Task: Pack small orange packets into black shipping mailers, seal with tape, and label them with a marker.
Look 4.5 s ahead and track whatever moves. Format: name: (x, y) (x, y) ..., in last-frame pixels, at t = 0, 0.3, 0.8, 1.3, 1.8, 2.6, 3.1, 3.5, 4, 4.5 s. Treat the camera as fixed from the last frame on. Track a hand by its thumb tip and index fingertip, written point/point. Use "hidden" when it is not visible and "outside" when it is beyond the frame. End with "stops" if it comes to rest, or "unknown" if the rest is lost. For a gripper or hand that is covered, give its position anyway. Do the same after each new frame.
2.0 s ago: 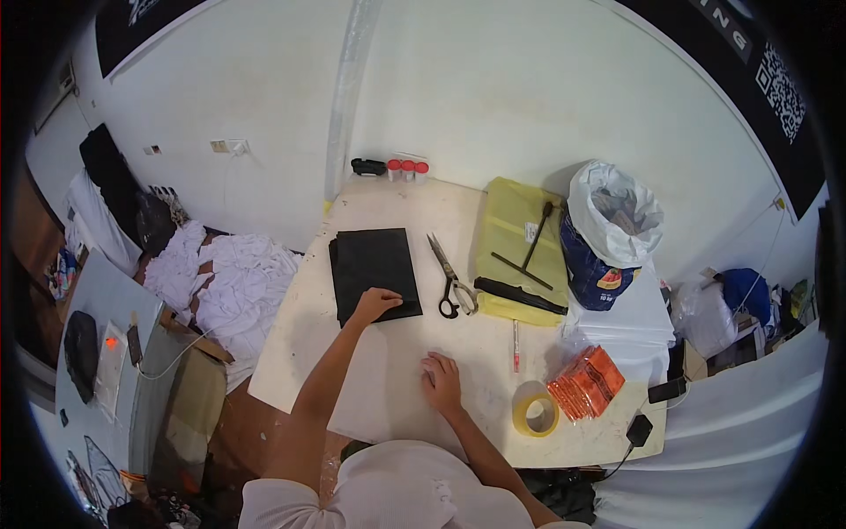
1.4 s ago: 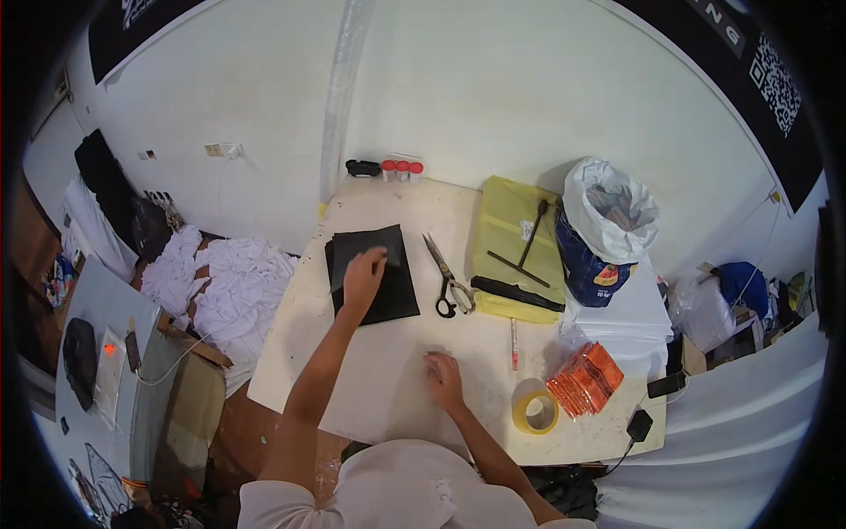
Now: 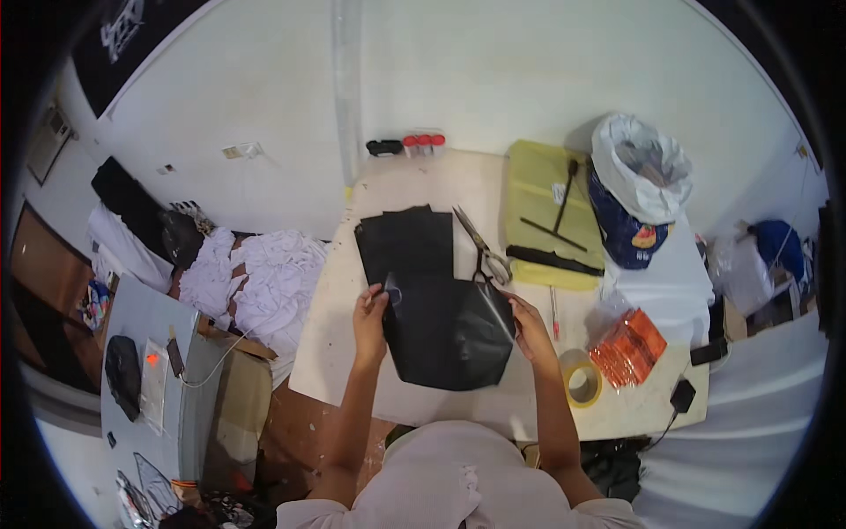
black plastic mailer: (447, 332) (460, 376) (460, 372) (488, 362) (505, 390) (526, 370) (487, 380) (492, 362) (472, 348) (443, 306)
small orange packet: (640, 339) (640, 339) (640, 339) (640, 339) (640, 339) (640, 339) (641, 346) (646, 351) (647, 336) (502, 357)
left hand: (383, 294)/(379, 286) (405, 334)/(402, 327) (412, 343)/(413, 343) (458, 344)/(462, 324) (512, 372)/(522, 352) (499, 352)/(505, 328) (478, 339)/(470, 342) (476, 325)/(469, 326) (454, 306)/(451, 303) (476, 315)/(475, 305)
right hand: (518, 295)/(496, 293) (519, 332)/(504, 333) (509, 352)/(510, 352) (497, 357)/(512, 361) (505, 370)/(538, 373) (516, 346)/(538, 332) (651, 361)/(659, 373) (662, 364)/(662, 368) (642, 370)/(649, 350) (520, 369)/(512, 350)

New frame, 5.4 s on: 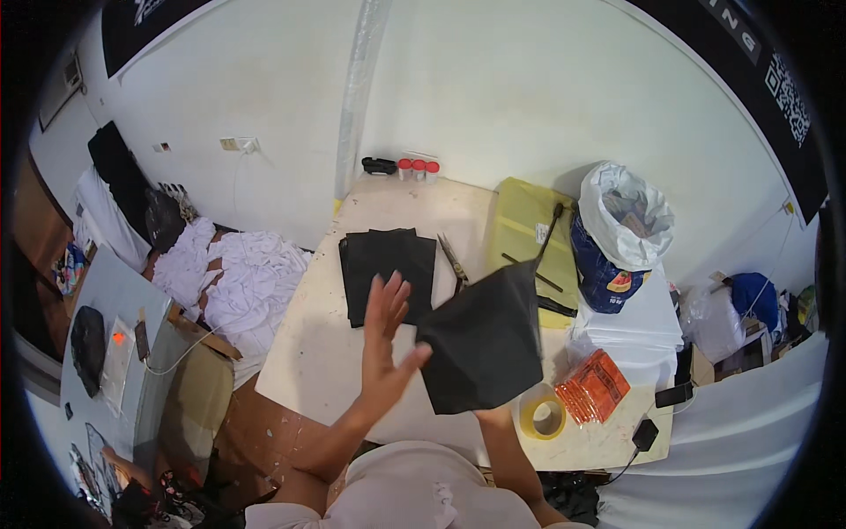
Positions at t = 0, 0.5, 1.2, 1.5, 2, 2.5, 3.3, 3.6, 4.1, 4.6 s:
black plastic mailer: (482, 344) (447, 335) (428, 318) (423, 345) (421, 371) (443, 372) (450, 380) (450, 385) (446, 405) (448, 407)
left hand: (420, 340)/(399, 293) (370, 305)/(396, 290) (369, 333)/(387, 319) (373, 343)/(398, 329) (356, 395)/(389, 383) (396, 368)/(400, 377) (415, 370)/(417, 364) (415, 369)/(419, 362) (401, 404)/(416, 397) (413, 434)/(426, 415)
right hand: (456, 364)/(457, 333) (465, 351)/(440, 330) (484, 353)/(469, 338) (489, 350)/(467, 342) (461, 351)/(454, 346) (471, 349)/(473, 330) (478, 372)/(476, 364) (481, 378)/(479, 368) (490, 414)/(477, 401) (485, 427)/(476, 416)

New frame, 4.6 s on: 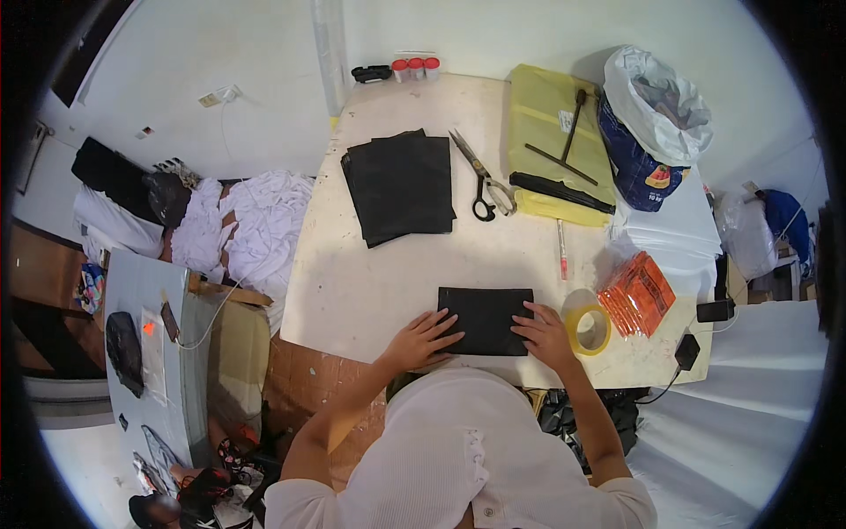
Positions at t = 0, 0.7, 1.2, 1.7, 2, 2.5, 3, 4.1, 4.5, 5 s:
black plastic mailer: (485, 321) (494, 318) (496, 316) (496, 266) (484, 244) (462, 247) (452, 245) (450, 292) (471, 247) (486, 275)
small orange packet: hidden hidden hidden hidden hidden hidden hidden (482, 280) (501, 278) hidden
left hand: (450, 356)/(462, 333) (464, 348)/(477, 320) (462, 284)/(467, 264) (467, 266)/(484, 252) (455, 256)/(478, 246) unknown
right hand: (526, 341)/(516, 330) (523, 345)/(516, 336) (542, 289)/(536, 278) (571, 292)/(581, 275) (544, 316)/(562, 286) (523, 295)/(537, 272) (519, 290)/(531, 270) (510, 297)/(505, 276) (522, 277)/(515, 266) (516, 296)/(503, 278)

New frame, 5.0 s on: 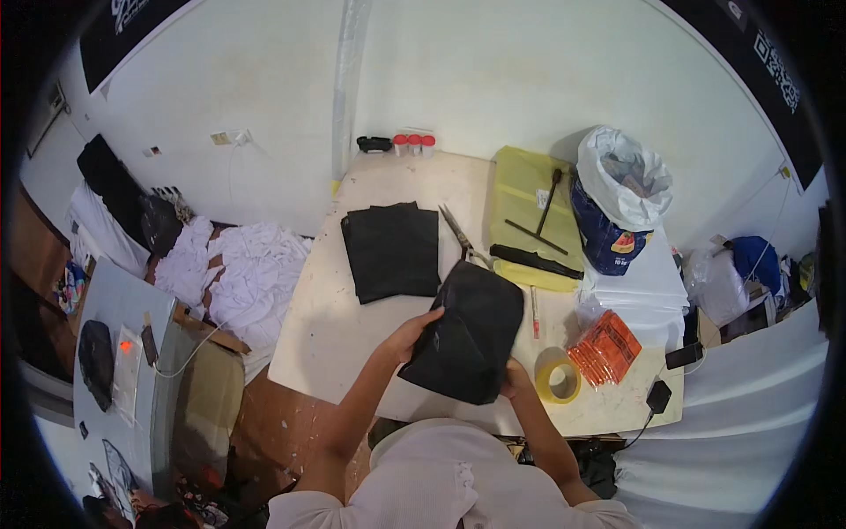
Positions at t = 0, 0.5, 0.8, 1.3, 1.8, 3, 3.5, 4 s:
black plastic mailer: (467, 333) (486, 329) (480, 312) (495, 305) (472, 303) (431, 322) (423, 319) (457, 311)
left hand: (443, 309)/(455, 321) (414, 304)/(434, 289) (440, 308)/(441, 287) (434, 288)/(445, 269) (394, 268)/(418, 248) (457, 369)/(462, 339) (450, 347)/(450, 330) (480, 353)/(493, 332)
right hand: (493, 352)/(482, 337) (509, 333)/(484, 315) (507, 328)/(483, 311) (498, 311)/(484, 286) (502, 338)/(511, 305) (487, 364)/(488, 370) (492, 337)/(489, 331) (487, 340)/(477, 327)

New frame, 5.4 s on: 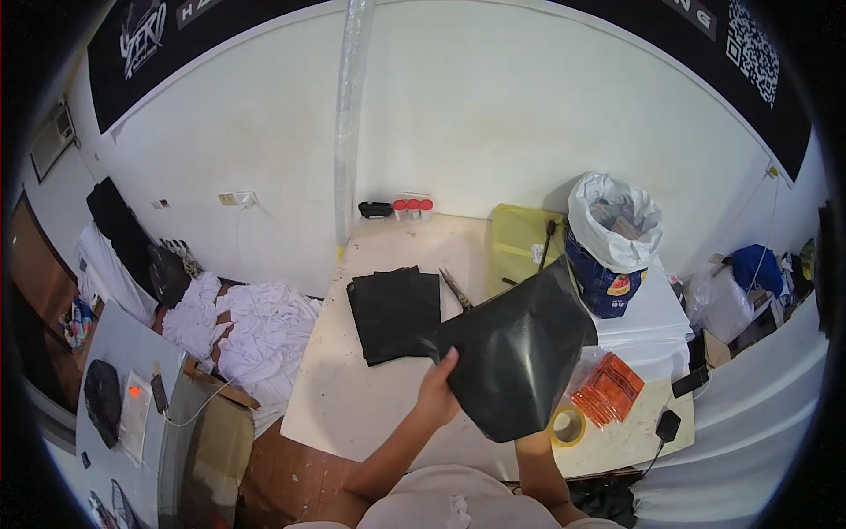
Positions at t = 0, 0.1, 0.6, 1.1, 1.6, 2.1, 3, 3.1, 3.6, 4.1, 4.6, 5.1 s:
black plastic mailer: (516, 354) (513, 350) (475, 345) (464, 373) (458, 386) (462, 407) (463, 417) (464, 416) (463, 422) (462, 426) (461, 433) (462, 436)
left hand: (449, 348)/(470, 338) (442, 348)/(465, 336) (430, 360)/(450, 347) (388, 392)/(416, 376) (415, 390)/(442, 376) (430, 398)/(444, 400) (428, 408)/(425, 414) (425, 407)/(424, 411) (424, 401)/(440, 396) (421, 418)/(437, 411) (425, 435)/(434, 426) (418, 440)/(428, 436)
right hand: (517, 375)/(508, 358) (512, 370)/(507, 354) (528, 355)/(517, 344) (518, 352)/(503, 349) (481, 380)/(485, 387) (514, 392)/(495, 394) (487, 412)/(488, 399) (492, 412)/(493, 396) (499, 410)/(486, 398) (501, 432)/(490, 418) (499, 446)/(490, 430) (502, 448)/(493, 437)

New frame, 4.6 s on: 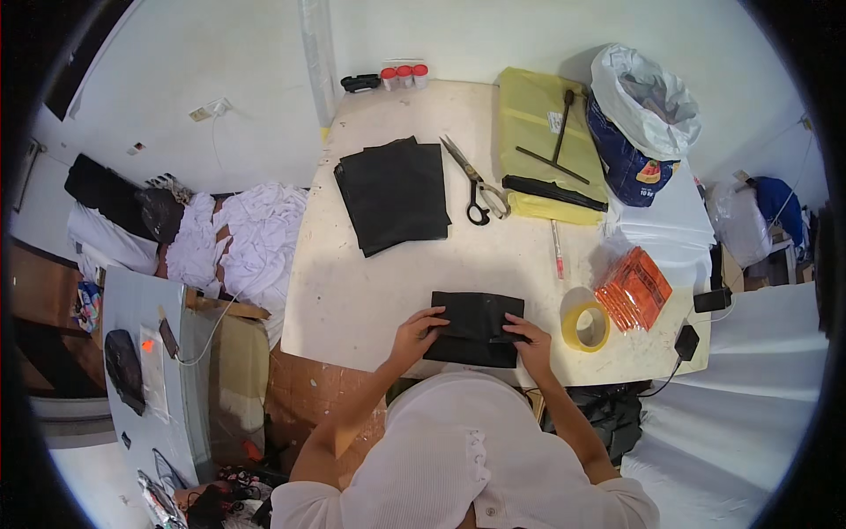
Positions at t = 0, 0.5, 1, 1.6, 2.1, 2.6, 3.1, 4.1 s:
black plastic mailer: (475, 329) (476, 332) (478, 333) (481, 327) (479, 305) (475, 307) (475, 305) (479, 327)
left hand: (436, 332)/(445, 322) (428, 339)/(439, 334) (427, 335)/(434, 332) (444, 305)/(444, 292) (450, 295)/(448, 283) (451, 313)/(450, 295) (451, 308)/(454, 303) (442, 308)/(443, 310)
right hand: (516, 344)/(507, 326) (519, 347)/(510, 335) (521, 349)/(511, 340) (533, 289)/(535, 278) (515, 307)/(522, 287) (509, 314)/(507, 288) (503, 305)/(495, 299) (514, 314)/(510, 310)

